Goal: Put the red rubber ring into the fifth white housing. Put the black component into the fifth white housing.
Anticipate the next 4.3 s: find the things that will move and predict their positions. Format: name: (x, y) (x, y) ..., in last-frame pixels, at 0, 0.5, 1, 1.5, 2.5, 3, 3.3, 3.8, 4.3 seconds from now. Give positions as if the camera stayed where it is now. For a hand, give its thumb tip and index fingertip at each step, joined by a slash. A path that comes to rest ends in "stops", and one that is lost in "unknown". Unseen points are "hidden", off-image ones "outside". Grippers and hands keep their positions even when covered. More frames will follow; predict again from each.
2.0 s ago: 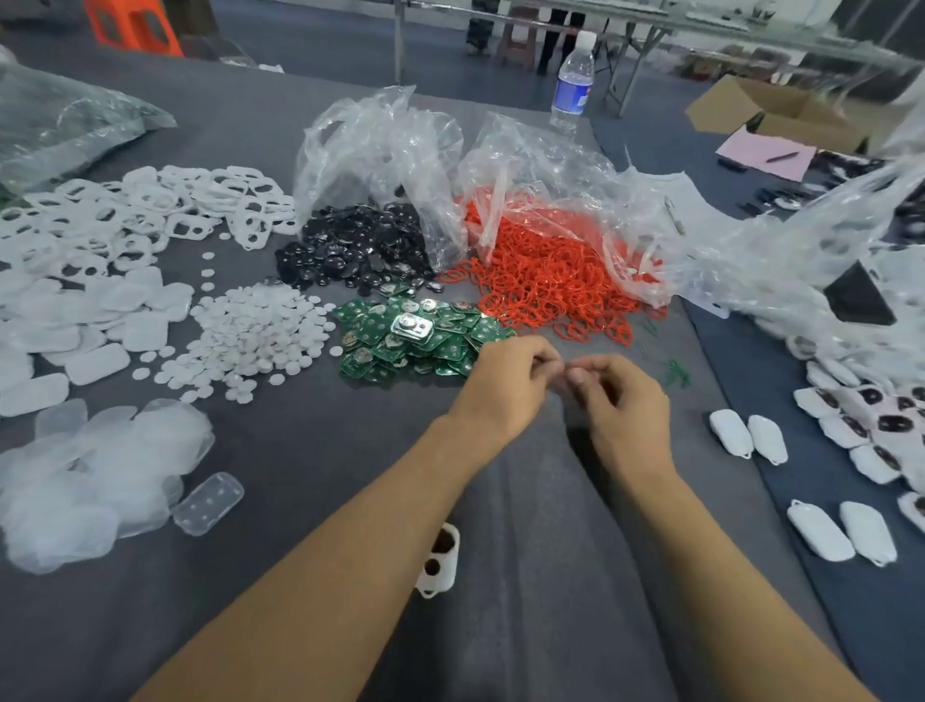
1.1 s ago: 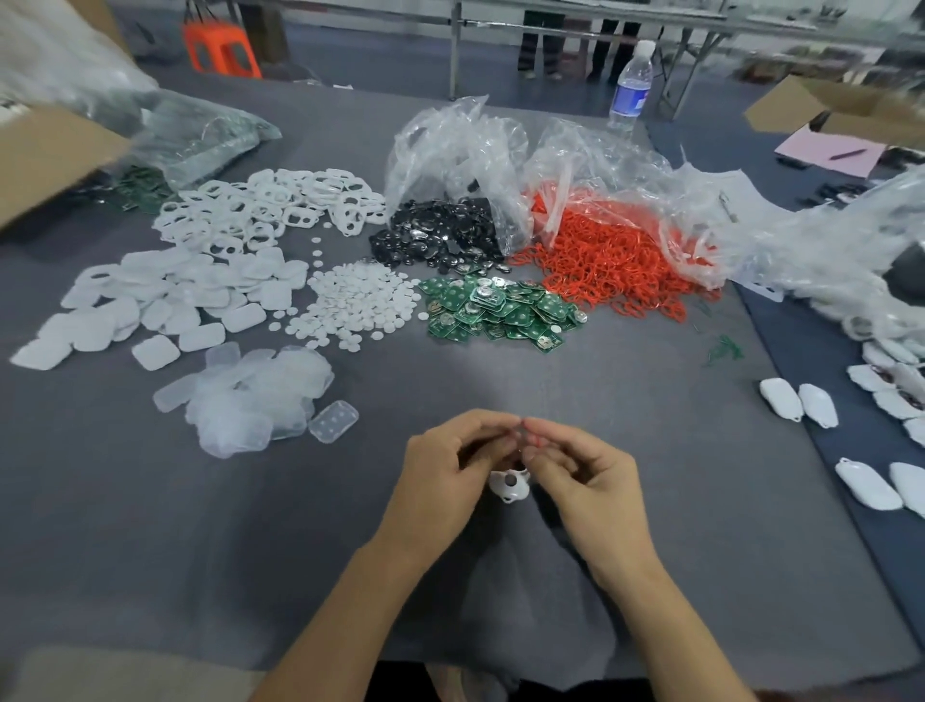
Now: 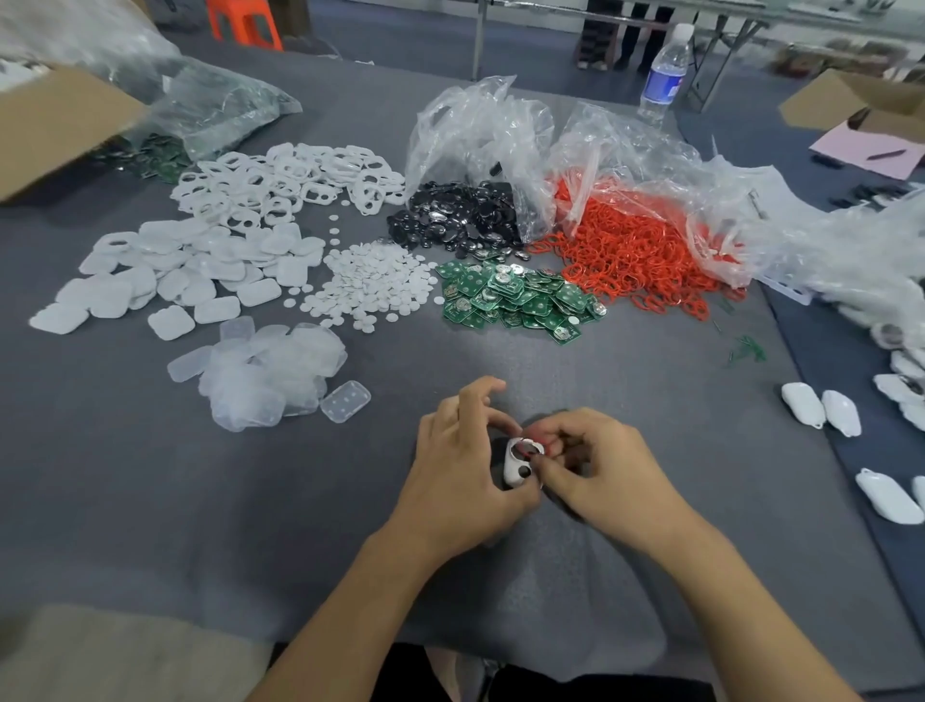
red rubber ring: (530, 446) (530, 447) (524, 449) (521, 449) (523, 446) (524, 451) (519, 463) (518, 463) hidden
left hand: (535, 475)/(507, 388) (536, 478)/(502, 402) (537, 475)/(503, 414) (535, 477)/(508, 424) (539, 479)/(514, 467) (541, 501)/(517, 441) (547, 508)/(522, 435) (547, 505)/(535, 395) (493, 340)/(499, 338)
right hand: (538, 460)/(522, 445) (533, 460)/(514, 450) (533, 461)/(516, 448) (527, 462)/(519, 442) (528, 467)/(528, 449) (537, 490)/(529, 445) (525, 504)/(525, 481) (556, 500)/(537, 461) (515, 360)/(495, 346)

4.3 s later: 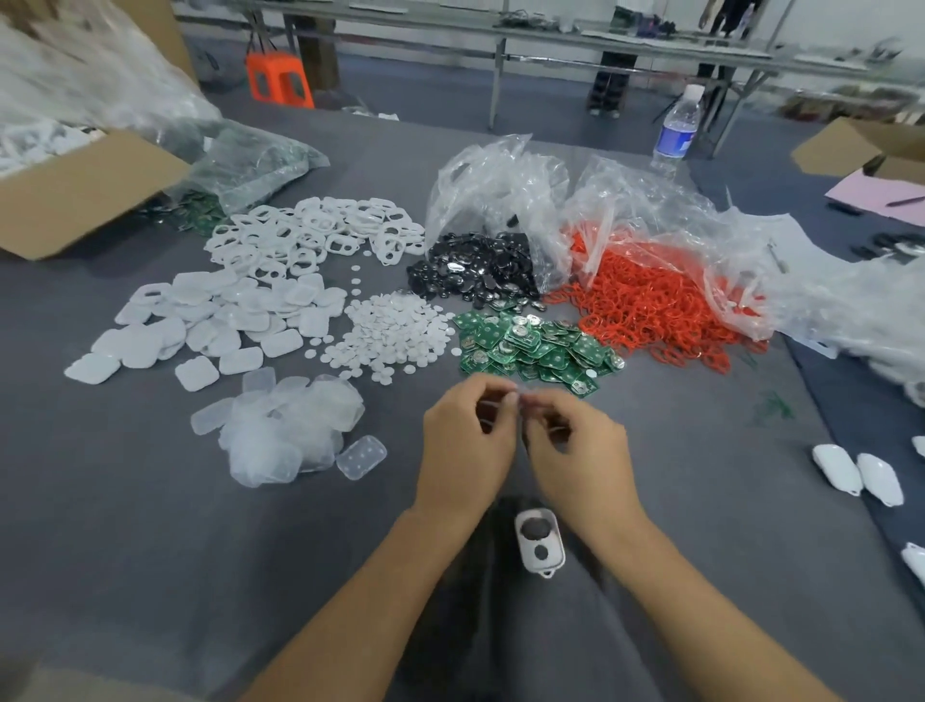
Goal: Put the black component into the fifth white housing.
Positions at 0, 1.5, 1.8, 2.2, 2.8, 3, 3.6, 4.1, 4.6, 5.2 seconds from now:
black oval component: hidden hidden hidden hidden hidden hidden hidden (438, 243) (527, 381) (563, 501)
left hand: (510, 398)/(516, 396) (400, 265)/(409, 251) (393, 272)/(379, 252) (415, 309)/(418, 292) (416, 259)/(423, 252) (410, 271)/(417, 266) (406, 274)/(414, 275) (429, 255)/(443, 238) (523, 382)/(520, 363) (577, 519)/(551, 495)
right hand: (533, 418)/(512, 404) (436, 284)/(435, 281) (453, 260)/(443, 272) (444, 282)/(430, 274) (440, 254)/(434, 265) (433, 276)/(428, 282) (440, 275)/(428, 271) (446, 239)/(438, 244) (533, 394)/(520, 375) (573, 516)/(552, 472)

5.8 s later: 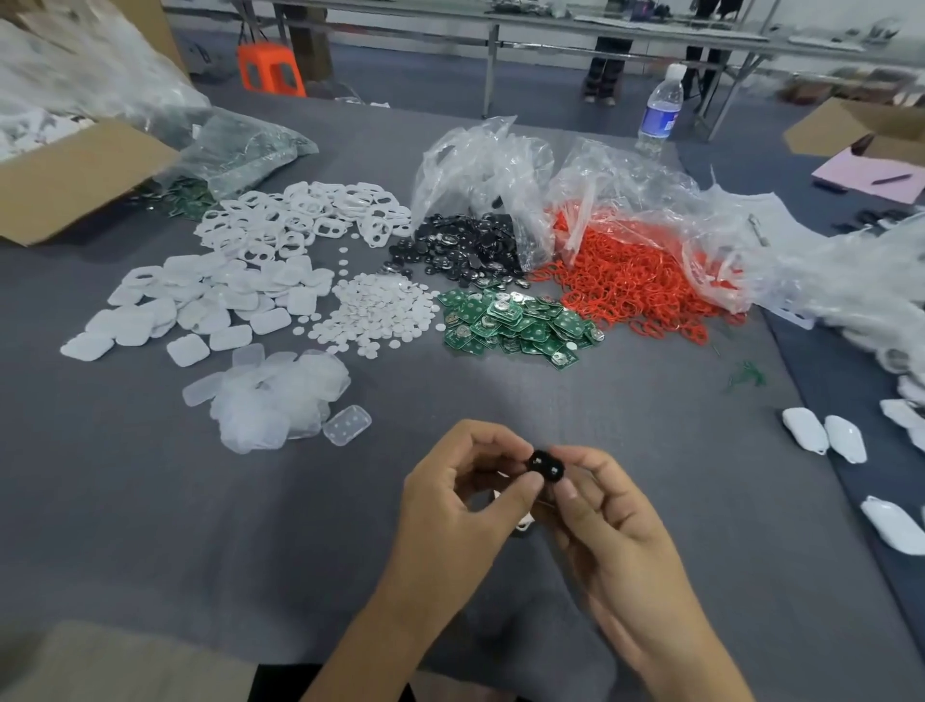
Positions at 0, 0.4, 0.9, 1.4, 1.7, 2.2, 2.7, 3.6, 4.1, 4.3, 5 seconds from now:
white plastic housing: (523, 520) (523, 520) (515, 497) (521, 497) (518, 499) (520, 498) (521, 501) (524, 493) stops
black oval component: (545, 465) (532, 469) (564, 476) (521, 476) (508, 485) stops
left hand: (535, 479)/(524, 452) (531, 490)/(517, 443) (529, 505)/(516, 430) (536, 524)/(496, 420) (534, 522)/(493, 424) (532, 524)/(502, 432) (518, 534)/(521, 447) (528, 522)/(519, 458) (528, 521)/(516, 458) (513, 501)/(514, 462) (527, 532)/(521, 454)
right hand: (556, 475)/(545, 455) (556, 497)/(545, 473) (568, 486)/(561, 462) (527, 486)/(512, 456) (531, 499)/(509, 489) (521, 489)/(511, 474) (513, 487)/(500, 458) (512, 477)/(503, 444) (521, 481)/(509, 447) (518, 479)/(501, 446) (517, 479)/(513, 455)

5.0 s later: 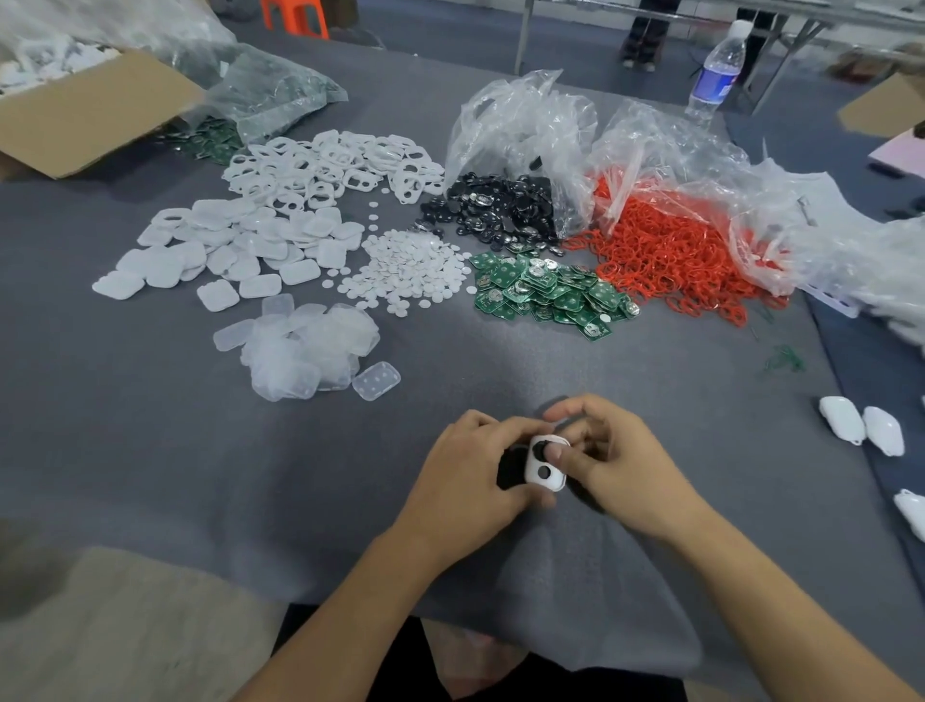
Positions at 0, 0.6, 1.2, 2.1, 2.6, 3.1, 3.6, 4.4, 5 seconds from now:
black oval component: (543, 450) (543, 453) (549, 447) (627, 456) (612, 458) (549, 449) (538, 446) stops
right hand: (547, 445)/(545, 421) (538, 456)/(547, 441) (570, 452)/(570, 453) (627, 476)/(617, 438) (618, 483)/(611, 445) (556, 465)/(543, 442) (556, 460)/(541, 453) (555, 455)/(544, 447) (558, 457)/(546, 444)

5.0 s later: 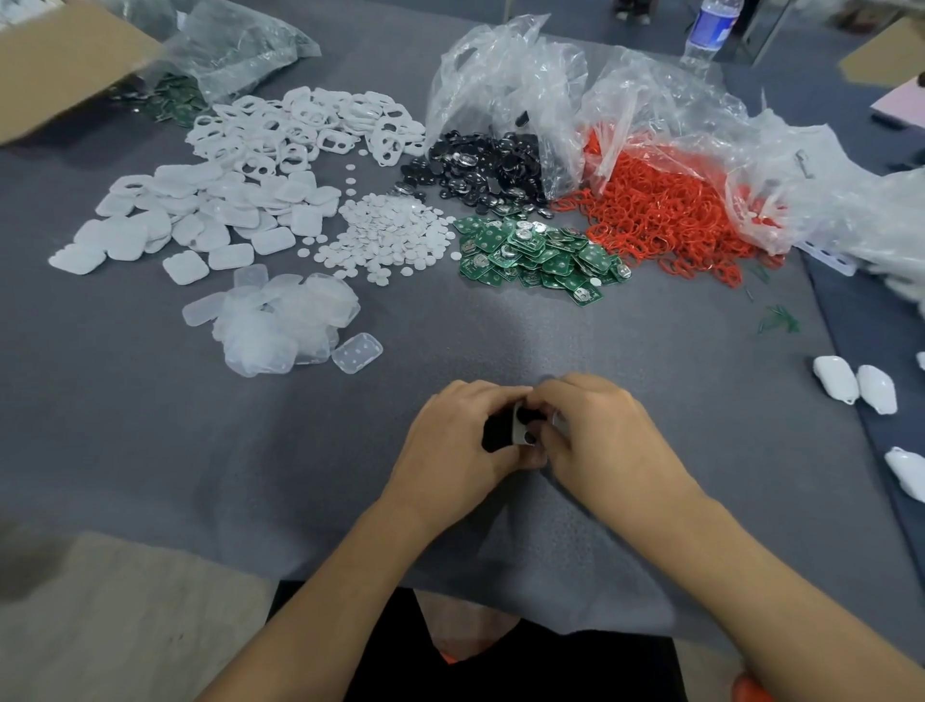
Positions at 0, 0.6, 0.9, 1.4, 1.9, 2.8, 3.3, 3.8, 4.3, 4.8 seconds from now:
white plastic housing: (525, 427) (524, 426) (527, 426) (541, 412) (534, 424) (541, 433) (546, 441) (552, 448) stops
black oval component: (530, 414) (532, 415) (551, 423) (583, 435) (577, 412) (537, 426) (540, 427) (550, 431) stops
left hand: (548, 451)/(537, 393) (549, 453)/(536, 394) (545, 449)/(534, 393) (548, 418)/(555, 393) (549, 436)/(549, 400) (560, 463)/(570, 410) (561, 446)/(575, 419) (541, 434)/(566, 422) (550, 441)/(568, 418) (550, 442)/(568, 420)
right hand: (546, 425)/(533, 412) (540, 425)/(530, 410) (547, 417)/(537, 413) (592, 450)/(577, 428) (583, 425)/(573, 405) (556, 435)/(538, 427) (556, 440)/(543, 429) (549, 440)/(555, 404) (554, 435)/(551, 395) (556, 440)/(553, 407)

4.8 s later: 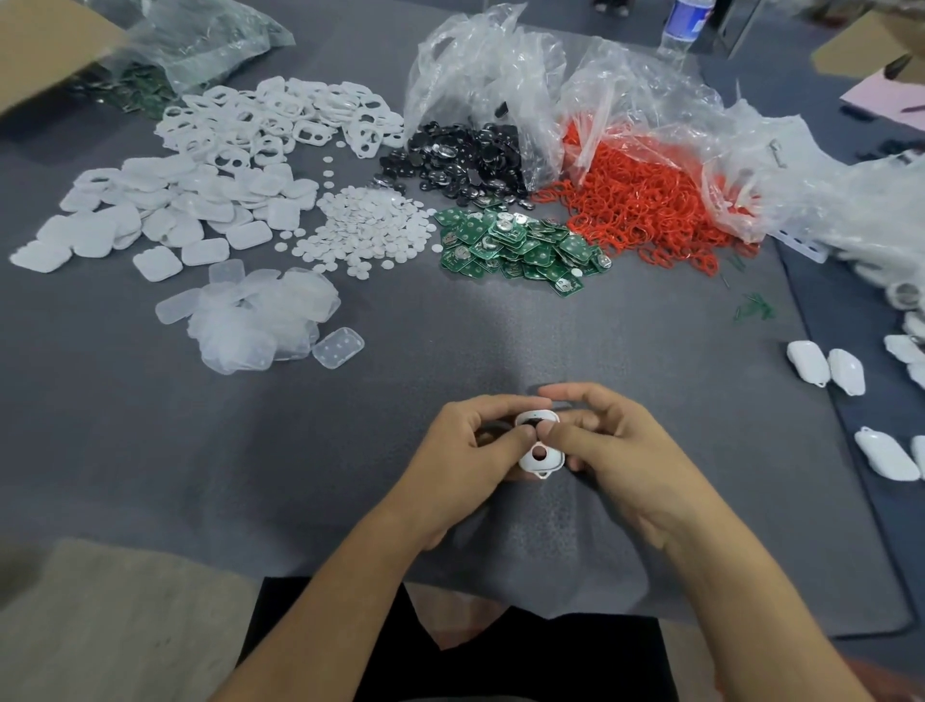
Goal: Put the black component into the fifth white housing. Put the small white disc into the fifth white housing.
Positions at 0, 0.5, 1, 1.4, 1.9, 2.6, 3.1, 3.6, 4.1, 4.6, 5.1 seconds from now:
white plastic housing: (539, 443) (541, 441) (540, 447) (541, 447) (532, 432) (535, 442) (539, 448) (510, 454) (503, 434) hidden hidden
black oval component: (536, 426) (539, 423) (537, 430) (538, 431) (534, 420) (625, 415) (679, 413) (679, 413) (679, 413) hidden hidden
left hand: (533, 432)/(551, 409) (535, 426)/(554, 407) (526, 436)/(550, 407) (524, 439)/(549, 414) (524, 425)/(540, 396) (540, 423)/(551, 404) (532, 430)/(549, 407) (499, 391)/(499, 374) (452, 218)/(461, 211) (436, 174)/(448, 189) (464, 191)/(464, 170)
right hand: (539, 429)/(536, 396) (542, 425)/(539, 387) (542, 430)/(535, 393) (540, 434)/(534, 410) (545, 427)/(539, 413) (647, 407)/(638, 391) (549, 436)/(543, 431) (506, 395)/(501, 397) (475, 219)/(465, 226) (479, 180)/(465, 194) (490, 177)/(473, 165)

